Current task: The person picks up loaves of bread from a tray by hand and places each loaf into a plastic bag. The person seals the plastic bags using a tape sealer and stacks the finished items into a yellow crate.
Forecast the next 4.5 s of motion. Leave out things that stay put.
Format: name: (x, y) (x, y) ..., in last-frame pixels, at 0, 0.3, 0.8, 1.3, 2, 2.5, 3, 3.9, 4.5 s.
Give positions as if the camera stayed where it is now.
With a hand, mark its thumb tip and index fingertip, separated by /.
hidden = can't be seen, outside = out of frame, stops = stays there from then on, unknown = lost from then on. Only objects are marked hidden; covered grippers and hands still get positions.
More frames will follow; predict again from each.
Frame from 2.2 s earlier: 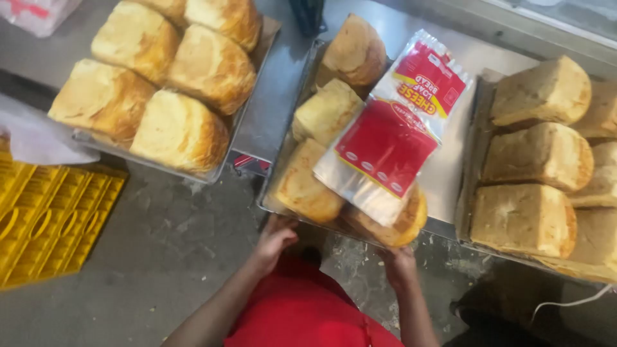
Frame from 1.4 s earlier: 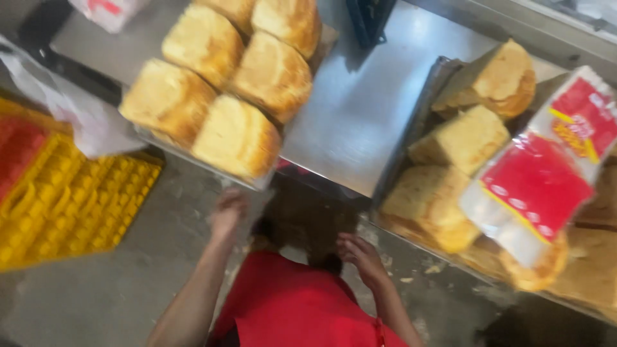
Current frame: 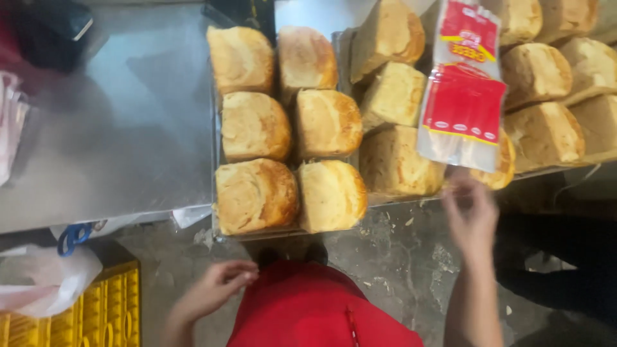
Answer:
stack of printed bread bags: (463, 87) (482, 84) (485, 81) (484, 91) (421, 123) stops
printed plastic bread bag: hidden (498, 85) (480, 79) (454, 97) (297, 165) (185, 190) (127, 201) outside outside
black and yellow tape sealer: (241, 14) (241, 14) (241, 14) (241, 14) (241, 14) (241, 14) (241, 14) (168, 33) (157, 88)
left hand: (248, 277)/(255, 267) (364, 206)/(365, 196) (465, 157)/(487, 135) (457, 149)/(446, 148) (302, 218)/(283, 227) (86, 198)/(72, 200) (65, 213)/(64, 200) outside (89, 171)/(107, 160)
right hand: (446, 195)/(456, 187) (484, 165)/(490, 148) (465, 166)/(467, 164) (480, 158)/(500, 139) (285, 225)/(287, 206) (228, 199)/(214, 165) (205, 66)/(186, 45) (180, 49)/(185, 28) (276, 214)/(278, 211)

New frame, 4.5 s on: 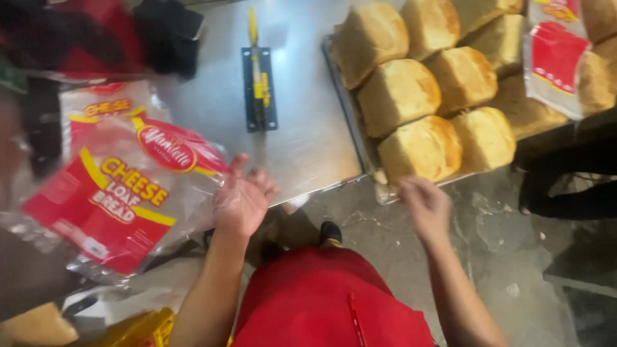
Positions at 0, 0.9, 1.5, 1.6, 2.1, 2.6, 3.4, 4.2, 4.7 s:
printed plastic bread bag: (130, 188) (351, 149) (243, 184) (231, 189) (214, 203) (210, 218) (82, 167) (179, 264) (200, 227)
golden bread loaf: (419, 151) (401, 161) (317, 160) (313, 163) (291, 171) (290, 176) (316, 153) (232, 195) (275, 193)
left hand: (228, 172)/(243, 158) (351, 161)/(354, 155) (295, 160)/(322, 138) (287, 160)/(311, 138) (273, 167)/(291, 149) (256, 165)/(271, 147) (72, 174)/(12, 174) (175, 243)/(159, 204) (153, 221)/(163, 205)
right hand: (405, 187)/(401, 183) (433, 181)/(421, 173) (431, 159)/(439, 135) (405, 173)/(407, 140) (350, 175)/(339, 154) (364, 188)/(361, 149) (329, 141)/(304, 132) (246, 163)/(229, 148) (217, 204)/(193, 205)

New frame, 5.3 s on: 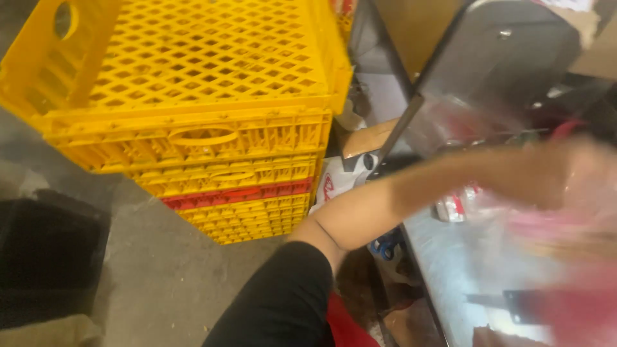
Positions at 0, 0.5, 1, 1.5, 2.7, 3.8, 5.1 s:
printed plastic bread bag: (559, 241) (456, 232) (510, 243) (473, 244) (519, 301) (477, 272) (559, 280)
golden bread loaf: outside outside outside (468, 333) (503, 310) (479, 250) (562, 301)
left hand: (432, 207)/(431, 205) (473, 196)/(492, 184) (515, 261)/(536, 256) (451, 276)/(449, 270) (418, 292)/(425, 264) (408, 325)/(405, 334) outside
right hand: (430, 257)/(416, 239) (483, 340)/(469, 313) outside/(490, 318) outside/(503, 331) (495, 332)/(489, 303) (516, 284)/(504, 266) outside

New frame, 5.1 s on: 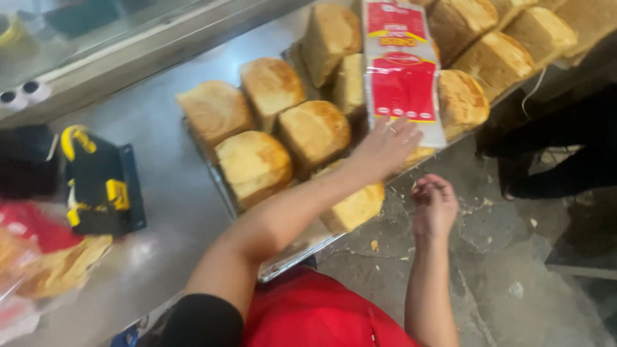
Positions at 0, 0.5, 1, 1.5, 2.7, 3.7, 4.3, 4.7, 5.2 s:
stack of printed bread bags: (401, 72) (401, 72) (396, 68) (388, 67) (367, 110) stops
printed plastic bread bag: (401, 72) (405, 73) (398, 69) (285, 73) (167, 304) (291, 183) (270, 181) (186, 265) (190, 256)
golden bread loaf: (352, 200) (352, 200) (352, 200) (352, 200) (352, 200) (355, 176) (310, 201) (248, 231) (267, 221)
left hand: (402, 150)/(415, 134) (398, 124)/(396, 117) (385, 112)/(389, 107) (246, 87)/(247, 88) (225, 263)/(222, 253) (319, 200)/(318, 182) (281, 199)/(288, 186) (217, 241)/(237, 209) (211, 230)/(207, 216)
right hand: (429, 186)/(431, 177) (420, 157)/(427, 147) (410, 134)/(421, 119) (371, 120)/(388, 100) (269, 296)/(259, 259) (395, 176)/(381, 181) (348, 193)/(337, 188) (285, 228)/(292, 189) (310, 193)/(279, 177)

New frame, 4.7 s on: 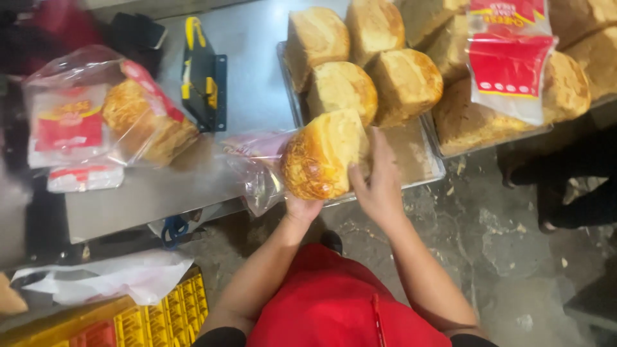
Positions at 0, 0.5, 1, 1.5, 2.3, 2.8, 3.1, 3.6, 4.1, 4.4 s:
printed plastic bread bag: (258, 166) (266, 157) (241, 109) (248, 144) (229, 209) (236, 209) (227, 214) (248, 174) (287, 138) (276, 131)
golden bread loaf: (326, 154) (352, 148) (382, 152) (355, 187) (288, 182) (295, 181) (286, 183) (301, 164) (292, 162) (284, 165)
left hand: (279, 161)/(305, 139) (280, 147)/(276, 135) (197, 119)/(184, 110) (244, 173)/(232, 131) (225, 213)/(224, 179) (227, 179)/(247, 167) (247, 156)/(255, 148) (303, 167)/(304, 162) (309, 243)/(320, 235) (265, 188)/(240, 172)
right hand: (355, 166)/(376, 131) (393, 140)/(366, 117) (414, 151)/(386, 128) (387, 158)/(352, 135) (314, 161)/(275, 151) (319, 159)/(278, 152) (327, 157)/(293, 157) (334, 153)/(310, 141) (352, 163)/(310, 145) (348, 165)/(302, 147)

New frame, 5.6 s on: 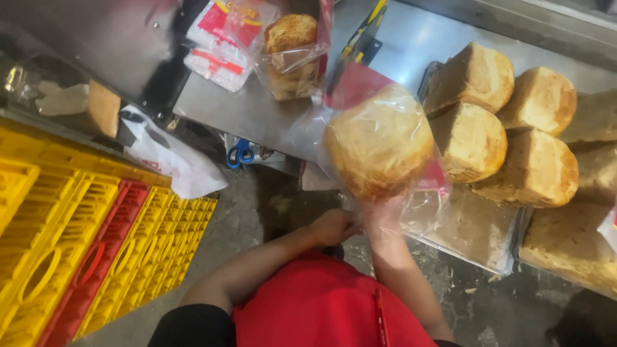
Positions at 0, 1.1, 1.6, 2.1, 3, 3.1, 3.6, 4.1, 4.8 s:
printed plastic bread bag: (381, 145) (322, 149) (279, 122) (262, 92) (329, 130) (324, 131) (315, 131) (321, 133) (324, 138)
golden bread loaf: (379, 143) (304, 146) (278, 135) (264, 109) (316, 147) (314, 145) (308, 146) (311, 149) (305, 146)
black and yellow tape sealer: (361, 43) (361, 43) (361, 43) (355, 63) (357, 54) stops
left hand: (358, 228)/(360, 225) (320, 180)/(333, 132) (292, 99)/(296, 94) (285, 88)/(284, 88) (302, 96)/(305, 104) (296, 87)/(300, 99) (308, 89)/(314, 81) (300, 103)/(289, 85) (343, 128)/(339, 108)
right hand: (403, 169)/(387, 151) (323, 155)/(330, 144) (365, 67)/(384, 47) (375, 105)/(385, 66) (377, 123)/(379, 115) (351, 150)/(359, 142) (324, 121)/(321, 123) (354, 117)/(340, 126) (313, 169)/(313, 143)

